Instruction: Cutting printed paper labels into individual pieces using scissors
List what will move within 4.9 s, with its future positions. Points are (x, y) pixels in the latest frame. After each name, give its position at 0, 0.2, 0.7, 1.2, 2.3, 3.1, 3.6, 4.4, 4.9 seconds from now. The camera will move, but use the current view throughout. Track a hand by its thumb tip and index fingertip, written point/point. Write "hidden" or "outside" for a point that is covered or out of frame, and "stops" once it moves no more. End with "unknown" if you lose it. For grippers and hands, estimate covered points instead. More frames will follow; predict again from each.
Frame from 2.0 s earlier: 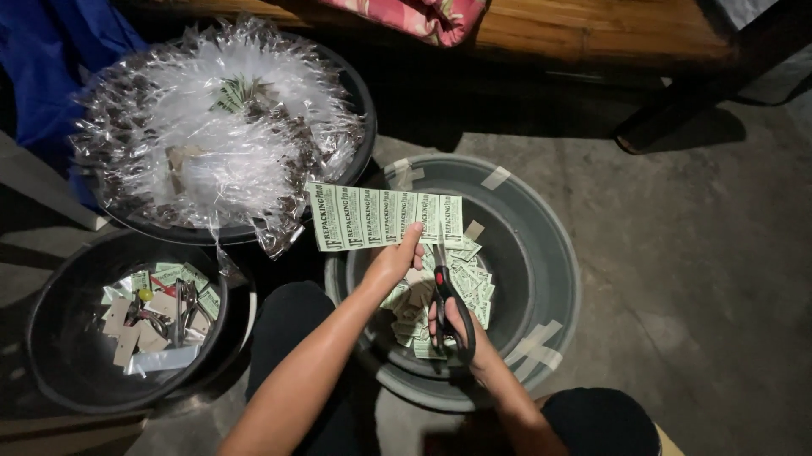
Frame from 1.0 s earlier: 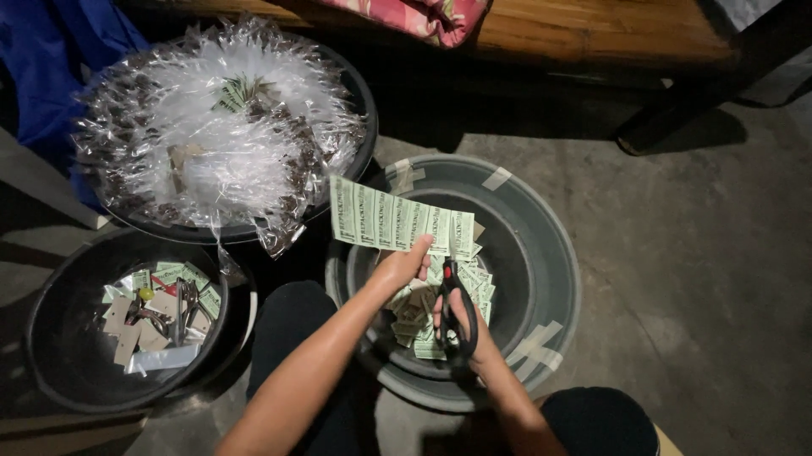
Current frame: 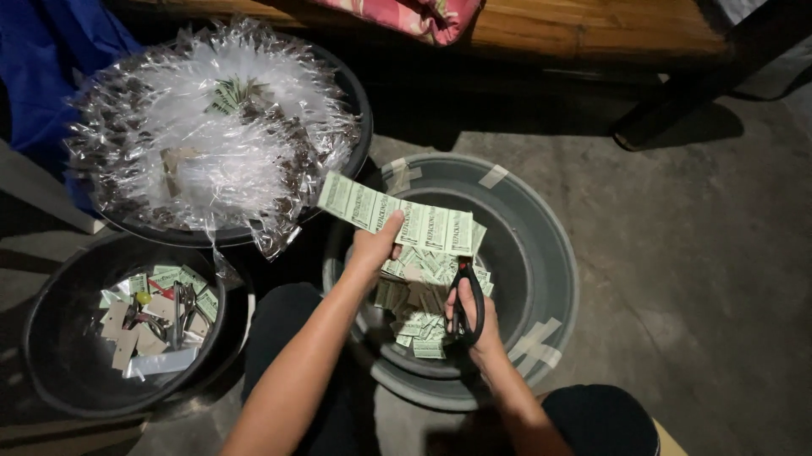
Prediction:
black scissors with red accent: (464, 269) (455, 275) (441, 279) (449, 272) (430, 285) (430, 283) (445, 277) (436, 284) (446, 278)
green printed label strip: (400, 220) (376, 205) (398, 214) (409, 224) (401, 221) (400, 221) (419, 234) (410, 206) (424, 216)
left hand: (400, 215)/(397, 242) (386, 205)/(391, 236) (397, 208)/(395, 259) (408, 219)/(400, 260) (408, 218)/(418, 272) (410, 220)/(415, 268) (432, 238)/(428, 278) (386, 206)/(394, 219) (397, 213)/(399, 235)
right hand: (462, 278)/(447, 301) (456, 287)/(434, 305) (444, 293)/(425, 316) (452, 285)/(434, 310) (439, 299)/(412, 317) (438, 297)/(417, 319) (448, 287)/(426, 308) (446, 300)/(418, 314) (449, 291)/(430, 315)

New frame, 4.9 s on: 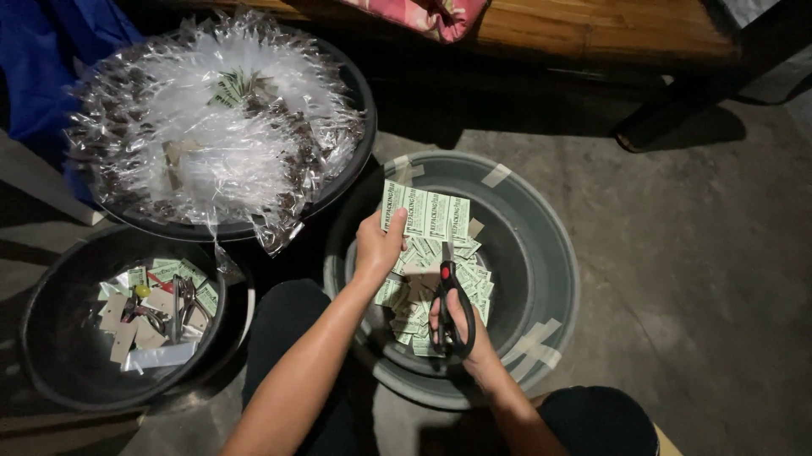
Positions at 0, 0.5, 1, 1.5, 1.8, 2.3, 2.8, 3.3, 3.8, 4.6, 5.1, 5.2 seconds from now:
black scissors with red accent: (448, 276) (452, 274) (445, 281) (436, 283) (440, 280) (455, 274) (428, 289) (436, 281) (470, 274) (480, 297) (486, 311) (488, 313)
green printed label strip: (426, 213) (435, 224) (411, 210) (431, 223) (438, 233) (440, 241) (421, 222) (428, 238) (451, 257) hidden hidden hidden
left hand: (400, 210)/(401, 232) (410, 221)/(409, 240) (401, 213)/(403, 230) (416, 224)/(411, 249) (423, 232)/(419, 249) (434, 243)/(430, 253) (408, 220)/(410, 232) (426, 237)/(419, 254) (451, 259)/(426, 271) (400, 267)/(387, 271) (438, 257)/(431, 266) (434, 241)/(430, 249)
right hand: (451, 289)/(431, 313) (456, 287)/(435, 309) (448, 294)/(425, 309) (439, 296)/(420, 316) (447, 293)/(421, 311) (456, 280)/(435, 302) (437, 305)/(410, 319) (440, 297)/(418, 318) (468, 285)/(449, 308) unknown

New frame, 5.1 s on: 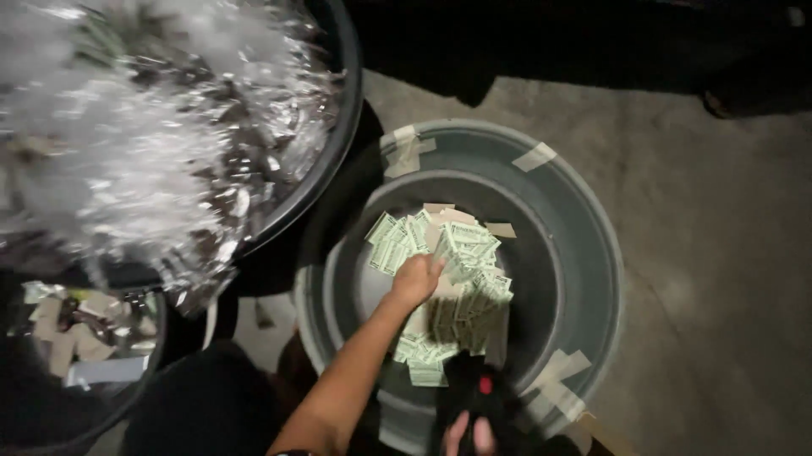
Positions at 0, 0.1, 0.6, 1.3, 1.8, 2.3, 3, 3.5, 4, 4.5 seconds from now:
black scissors with red accent: (496, 367) (497, 369) (594, 329) (462, 326) (461, 336) (466, 319) (445, 330) (444, 333) (453, 326) (450, 327)
green printed label strip: (445, 253) (448, 249) (429, 296) (346, 229) (369, 250) (393, 252) (348, 245) (384, 254) (400, 259) (351, 247)
left hand: (444, 256)/(435, 261) (439, 243)/(434, 246) (381, 282)/(370, 265) (355, 236)/(367, 285) (374, 253)/(361, 307) (391, 263)/(379, 296) (365, 255)/(378, 299) (395, 270)/(397, 301) (405, 280)/(389, 290) (391, 262)/(395, 312)

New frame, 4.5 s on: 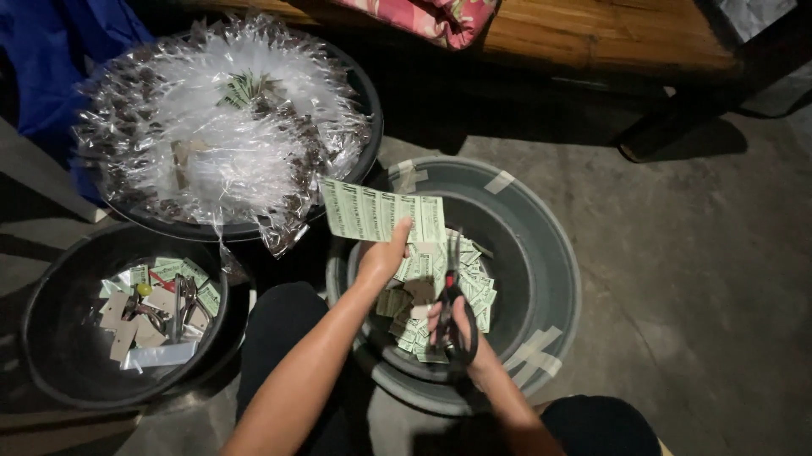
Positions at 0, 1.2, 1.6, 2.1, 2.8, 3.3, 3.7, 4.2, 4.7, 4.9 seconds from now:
black scissors with red accent: (452, 284) (444, 282) (463, 275) (450, 288) (442, 288) (442, 286) (452, 282) (440, 294) (434, 292) (434, 291)
green printed label strip: (384, 215) (408, 231) (420, 229) (394, 211) (409, 221) (413, 224) (428, 237) (394, 216) (416, 230) (417, 230)
left hand: (413, 220)/(413, 267) (432, 236)/(430, 281) (432, 237)/(420, 250) (395, 208)/(391, 226) (409, 217)/(409, 256) (411, 222)/(413, 239) (422, 237)/(417, 241) (406, 217)/(410, 257) (423, 230)/(421, 234) (424, 233)/(421, 233)
right hand: (458, 297)/(430, 313) (447, 294)/(429, 319) (465, 282)/(442, 306) (457, 302)/(429, 317) (451, 301)/(422, 318) (444, 299)/(426, 322) (456, 295)/(434, 315) (452, 307)/(420, 321) (438, 304)/(417, 324) (437, 303)/(416, 326)

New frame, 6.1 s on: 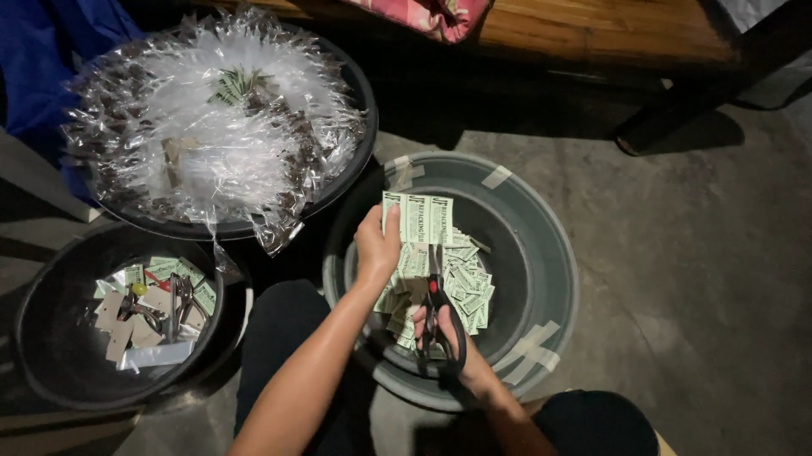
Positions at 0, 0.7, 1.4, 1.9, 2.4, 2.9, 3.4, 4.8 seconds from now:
black scissors with red accent: (435, 289) (436, 288) (438, 286) (443, 283) (441, 288) (429, 293) (436, 290) (499, 327)
green printed label strip: (417, 219) (426, 226) (427, 227) (438, 237) (414, 220) (432, 234) (436, 246) hidden
left hand: (392, 207)/(387, 232) (403, 213)/(391, 237) (404, 213)/(393, 238) (415, 223)/(402, 247) (400, 213)/(401, 234) (417, 225)/(407, 248) (429, 238)/(423, 258) (440, 285)/(438, 284)
right hand: (446, 306)/(414, 319) (447, 303)/(414, 318) (441, 301)/(422, 326) (448, 296)/(427, 319) (449, 303)/(423, 316) (432, 307)/(411, 328) (442, 302)/(419, 326) (483, 347)/(467, 366)

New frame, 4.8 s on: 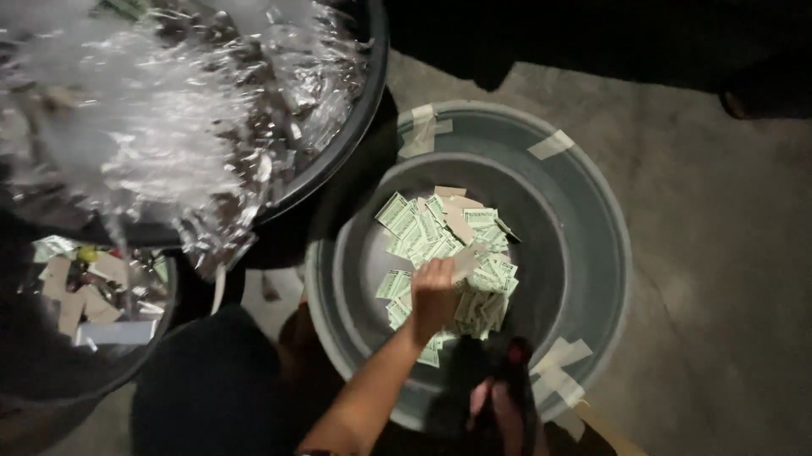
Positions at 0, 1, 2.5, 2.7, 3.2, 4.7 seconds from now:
black scissors with red accent: (516, 358) (582, 301) (489, 314) (503, 305) (457, 321) (450, 319)
green printed label strip: (467, 261) (434, 264) (434, 237) (415, 241) (406, 230) (374, 221)
left hand: (452, 273)/(449, 271) (433, 309)/(407, 308) (418, 249)/(403, 277) (426, 253)/(411, 287) (415, 252)/(421, 272) (406, 233)/(408, 281)
right hand: (492, 383)/(469, 398) (515, 313)/(527, 302) (489, 329)/(454, 343) (495, 324)/(467, 340) (469, 348)/(425, 350) (460, 348)/(419, 348)

